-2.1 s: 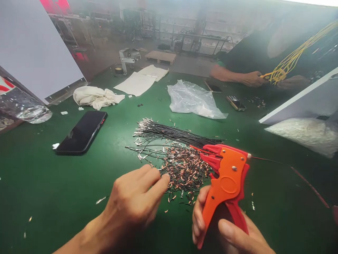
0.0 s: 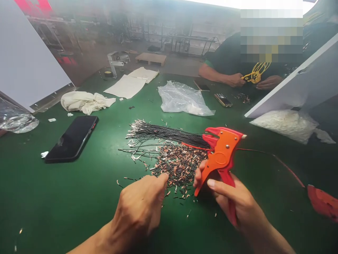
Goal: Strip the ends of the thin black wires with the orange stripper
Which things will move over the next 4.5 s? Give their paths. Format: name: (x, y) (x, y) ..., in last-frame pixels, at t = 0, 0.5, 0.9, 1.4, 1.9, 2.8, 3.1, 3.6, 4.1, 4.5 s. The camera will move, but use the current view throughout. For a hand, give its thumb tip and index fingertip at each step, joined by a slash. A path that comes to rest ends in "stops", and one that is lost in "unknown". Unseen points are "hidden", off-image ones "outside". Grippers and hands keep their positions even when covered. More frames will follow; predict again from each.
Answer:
orange and red wire stripper: (220, 161) (194, 186) (198, 188) (195, 194) (195, 187) (190, 189) (188, 186) (209, 176) (203, 179) (202, 177)
left hand: (158, 187)/(167, 180) (150, 177)/(154, 176) (148, 182)/(155, 179) (161, 198)/(171, 196) (165, 197)/(176, 198) (167, 190)/(173, 191) (165, 187)/(170, 189) (166, 190)/(173, 192) (168, 202)/(177, 207) (169, 200)/(177, 204)
right hand: (208, 177)/(201, 168) (201, 240)/(178, 211) (209, 247)/(181, 219) (214, 228)/(190, 236) (208, 209)/(199, 233) (201, 180)/(191, 223) (196, 178)/(189, 214) (200, 195)/(188, 182) (205, 209)/(181, 193) (203, 203)/(183, 193)

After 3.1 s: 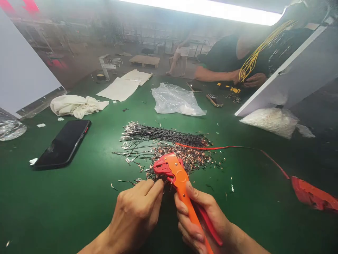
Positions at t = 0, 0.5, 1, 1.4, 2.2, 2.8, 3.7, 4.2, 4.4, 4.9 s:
orange and red wire stripper: (182, 185) (200, 173) (194, 177) (193, 175) (195, 181) (195, 187) (195, 189) (192, 189) (191, 193) (189, 190)
thin black wire: hidden hidden (175, 199) (173, 196) (143, 166) (151, 171) (155, 178) stops
left hand: (159, 187)/(164, 189) (159, 190)/(167, 192) (162, 201)/(171, 205) (162, 199)/(171, 202) (135, 171)/(140, 168) (141, 175)/(145, 174) (145, 179)/(150, 182) (148, 177)/(154, 181) (149, 177)/(154, 180) (147, 177)/(151, 181)
right hand: (189, 176)/(183, 212) (192, 192)/(181, 181) (196, 205)/(174, 192) (195, 200)/(177, 192) (198, 218)/(174, 199) (197, 230)/(174, 212) (200, 227)/(186, 224) (196, 224)/(192, 233) (196, 228)/(184, 228) (193, 226)/(179, 224)

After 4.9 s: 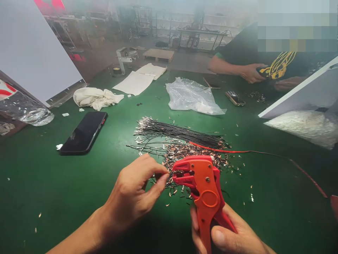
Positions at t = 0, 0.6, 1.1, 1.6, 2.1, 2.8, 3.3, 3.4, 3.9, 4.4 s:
orange and red wire stripper: (206, 193) (208, 193) (208, 196) (208, 195) (206, 192) (237, 180) (221, 183) (213, 189) (229, 173) (202, 182)
thin black wire: (171, 175) (171, 175) (171, 176) (171, 174) (170, 168) (185, 184) (192, 199) (193, 202) (187, 195) (146, 178)
left hand: (163, 174)/(167, 180) (164, 174)/(167, 179) (166, 176)/(171, 180) (165, 175)/(170, 179) (162, 170)/(166, 172) (171, 187)/(177, 191) (182, 204)/(184, 214) (185, 208)/(187, 219) (174, 195)/(184, 195) (179, 202)/(182, 207)
right hand: (212, 234)/(194, 227) (213, 237)/(195, 228) (211, 241)/(196, 233) (209, 233)/(206, 249) (217, 226)/(193, 225) (205, 193)/(207, 180) (199, 199)/(196, 193) (200, 201)/(195, 193) (212, 186)/(210, 174) (202, 194)/(199, 179)

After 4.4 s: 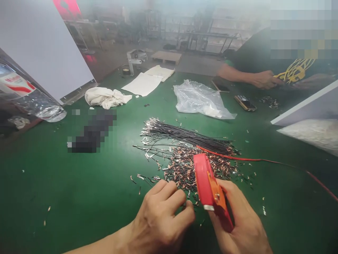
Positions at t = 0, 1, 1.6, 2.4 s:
orange and red wire stripper: (210, 189) (194, 181) stops
thin black wire: (152, 181) (147, 192) (145, 196) (143, 199)
left hand: (186, 208)/(189, 214) (191, 214)/(187, 223) (191, 212)/(184, 222) (191, 210)/(183, 221)
right hand: (211, 202)/(208, 186) (196, 193)/(208, 178) (195, 193)/(208, 176) (202, 190)/(212, 172)

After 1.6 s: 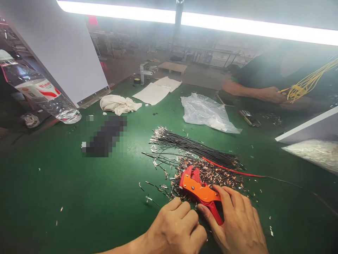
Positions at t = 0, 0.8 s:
right hand: (202, 205)/(215, 188) (211, 202)/(220, 185)

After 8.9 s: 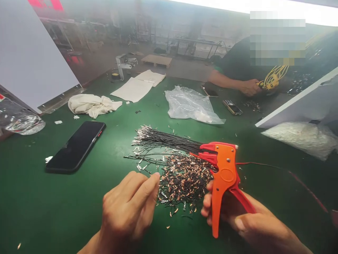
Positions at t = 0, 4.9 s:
orange and red wire stripper: (225, 178) (227, 200)
right hand: (241, 223)/(214, 192) outside/(205, 217)

